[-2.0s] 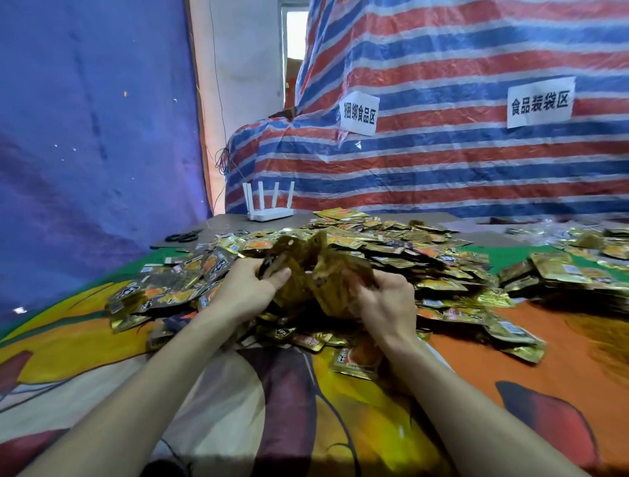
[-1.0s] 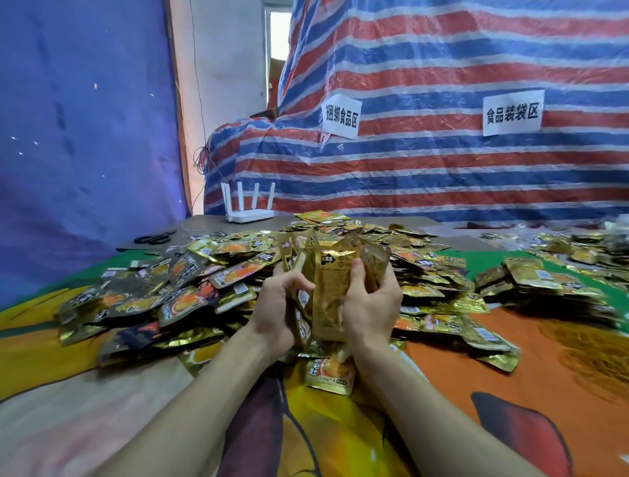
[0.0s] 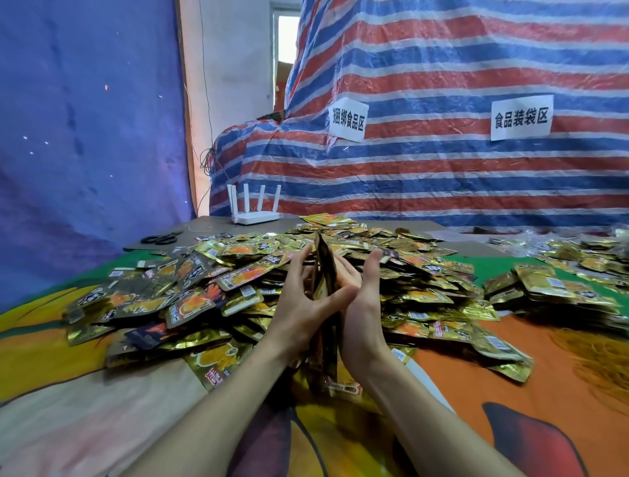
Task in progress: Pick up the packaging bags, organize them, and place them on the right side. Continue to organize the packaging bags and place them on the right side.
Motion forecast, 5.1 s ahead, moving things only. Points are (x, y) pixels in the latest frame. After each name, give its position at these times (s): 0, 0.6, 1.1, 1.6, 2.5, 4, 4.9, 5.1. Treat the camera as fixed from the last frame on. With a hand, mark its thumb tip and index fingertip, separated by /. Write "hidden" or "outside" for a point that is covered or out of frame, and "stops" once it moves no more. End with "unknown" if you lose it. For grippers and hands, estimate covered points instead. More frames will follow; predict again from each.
bundle of gold snack bags: (325, 300) (263, 282) (269, 271) (250, 282) (193, 253) (284, 287) (440, 285) (431, 289)
left hand: (357, 289)/(325, 247) (257, 248)/(243, 242) (272, 235)/(220, 226) (236, 244)/(201, 226) (204, 227)/(171, 225) (319, 288)/(283, 226) (446, 320)/(476, 244) (445, 314)/(463, 242)
right hand: (367, 246)/(317, 248) (311, 325)/(295, 293) (309, 297)/(302, 292) (261, 351)/(270, 300) (320, 293)/(313, 313) (284, 342)/(288, 308) (626, 392)/(626, 389) (628, 371)/(627, 371)

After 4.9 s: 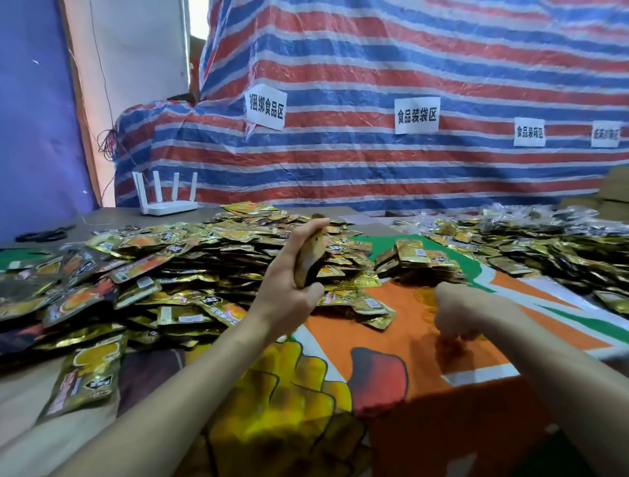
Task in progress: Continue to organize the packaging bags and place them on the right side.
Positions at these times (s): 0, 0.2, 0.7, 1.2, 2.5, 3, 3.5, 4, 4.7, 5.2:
bundle of gold snack bags: (310, 258) (305, 261) (257, 282) (224, 283) (207, 271) (218, 268) (240, 265) (408, 222) (426, 238) (430, 248)
yellow rubber band: hidden hidden (347, 278) (276, 279) (206, 276) (219, 266) hidden hidden hidden hidden
left hand: (316, 286)/(334, 223) (315, 281)/(328, 221) (273, 284)/(288, 239) (237, 284)/(245, 267) (205, 233)/(211, 239) (219, 241)/(247, 253) (261, 250)/(265, 256) (353, 249)/(353, 246) (301, 259)/(302, 250) (150, 362)/(159, 308)
right hand: (445, 325)/(446, 322) (448, 309)/(446, 310) (344, 265)/(345, 272) (272, 277)/(275, 276) (187, 300)/(206, 252) (213, 302)/(226, 256) (241, 300)/(261, 263) (404, 233)/(421, 226) (395, 228)/(423, 228) (211, 334)/(232, 289)

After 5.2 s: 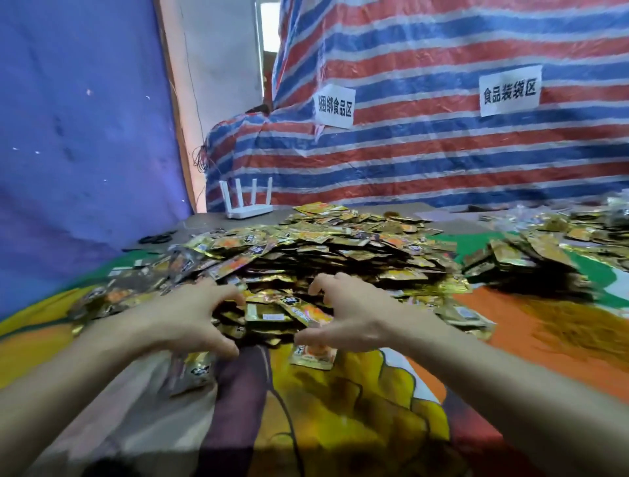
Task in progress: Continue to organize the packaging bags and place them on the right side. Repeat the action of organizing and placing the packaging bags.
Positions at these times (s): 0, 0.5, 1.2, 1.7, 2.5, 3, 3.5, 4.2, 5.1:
bundle of gold snack bags: hidden hidden (281, 268) (300, 268) (303, 276) (293, 282) (290, 305) (293, 316) (363, 280)
left hand: (239, 357)/(245, 306) (233, 343)/(213, 329) (244, 271)/(251, 269) (275, 247)/(278, 244) (302, 266)/(310, 261) (308, 282)/(293, 253) (312, 298)/(302, 292) (319, 312)/(320, 294) (388, 294)/(380, 250)
right hand: (292, 336)/(309, 290) (267, 330)/(276, 301) (311, 260)/(315, 274) (307, 267)/(307, 269) (314, 260)/(311, 250) (322, 240)/(281, 257) (311, 254)/(291, 265) (344, 243)/(335, 259) (540, 328)/(538, 326)

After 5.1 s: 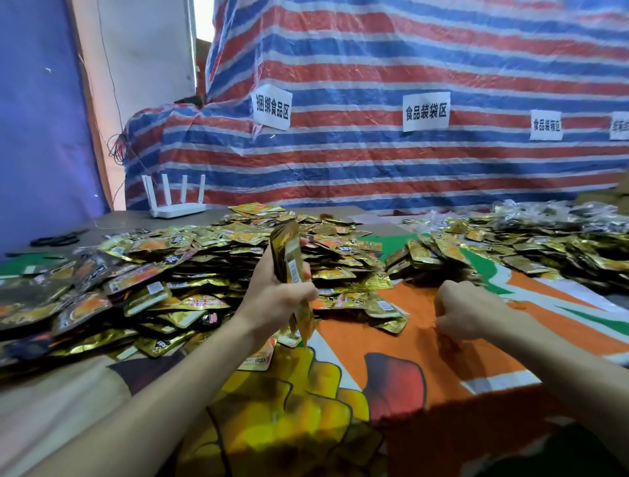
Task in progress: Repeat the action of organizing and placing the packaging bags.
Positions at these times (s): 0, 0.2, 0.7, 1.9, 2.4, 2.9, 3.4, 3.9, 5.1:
bundle of gold snack bags: (294, 280) (278, 282) (245, 290) (184, 285) (168, 276) (179, 278) (264, 263) (402, 226) (382, 264)
yellow rubber band: hidden (429, 283) (280, 283) (226, 281) (179, 283) hidden hidden hidden hidden
left hand: (317, 293)/(310, 252) (302, 289)/(300, 251) (264, 296)/(273, 269) (213, 279)/(211, 268) (188, 251)/(203, 254) (204, 260)/(217, 264) (288, 259)/(267, 266) (349, 277)/(345, 281) (264, 304)/(262, 273)
right hand: (442, 315)/(440, 314) (437, 275)/(437, 281) (281, 270)/(284, 275) (212, 296)/(221, 254) (166, 318)/(177, 262) (179, 320)/(204, 267) (260, 300)/(284, 260) (403, 239)/(411, 225) (293, 267)/(285, 250)

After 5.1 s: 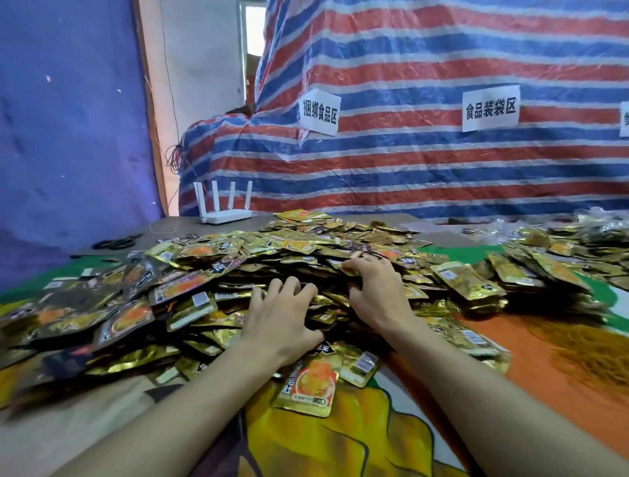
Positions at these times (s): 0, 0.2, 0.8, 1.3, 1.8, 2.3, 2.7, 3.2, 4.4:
bundle of gold snack bags: hidden hidden (279, 265) (267, 281) (282, 300) (297, 318) (292, 333) (296, 335) (307, 308)
left hand: (319, 325)/(316, 287) (306, 302)/(322, 284) (246, 239)/(257, 249) (251, 265)/(255, 251) (281, 286)/(285, 254) (307, 321)/(299, 276) (318, 333)/(314, 304) (314, 343)/(315, 304) (333, 321)/(342, 280)
right hand: (353, 282)/(342, 261) (352, 269)/(344, 251) (349, 267)/(342, 238) (260, 258)/(265, 266) (272, 293)/(276, 268) (308, 308)/(297, 279) (309, 251)/(303, 290) (297, 265)/(287, 284) (575, 371)/(583, 359)

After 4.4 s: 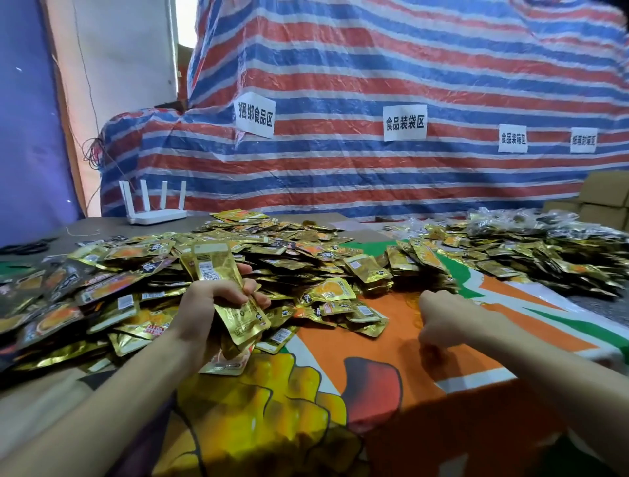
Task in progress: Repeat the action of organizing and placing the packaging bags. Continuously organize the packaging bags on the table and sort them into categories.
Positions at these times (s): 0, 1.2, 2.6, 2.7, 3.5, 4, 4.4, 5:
bundle of gold snack bags: (226, 293) (167, 295) (167, 279) (166, 280) (247, 266) (364, 243) (384, 256) (387, 261)
yellow rubber band: hidden (232, 293) (203, 277) (201, 278) hidden hidden hidden hidden
left hand: (246, 301)/(256, 270) (190, 299)/(207, 274) (201, 269)/(217, 257) (198, 269)/(220, 253) (264, 281)/(263, 287) (292, 265)/(296, 265) (259, 279)/(259, 274) (200, 337)/(183, 308)
right hand: (422, 325)/(426, 316) (234, 289)/(234, 293) (184, 315)/(198, 270) (183, 316)/(198, 270) (250, 298)/(272, 264) (357, 257)/(369, 243) (349, 257)/(363, 247) (268, 303)/(269, 270)

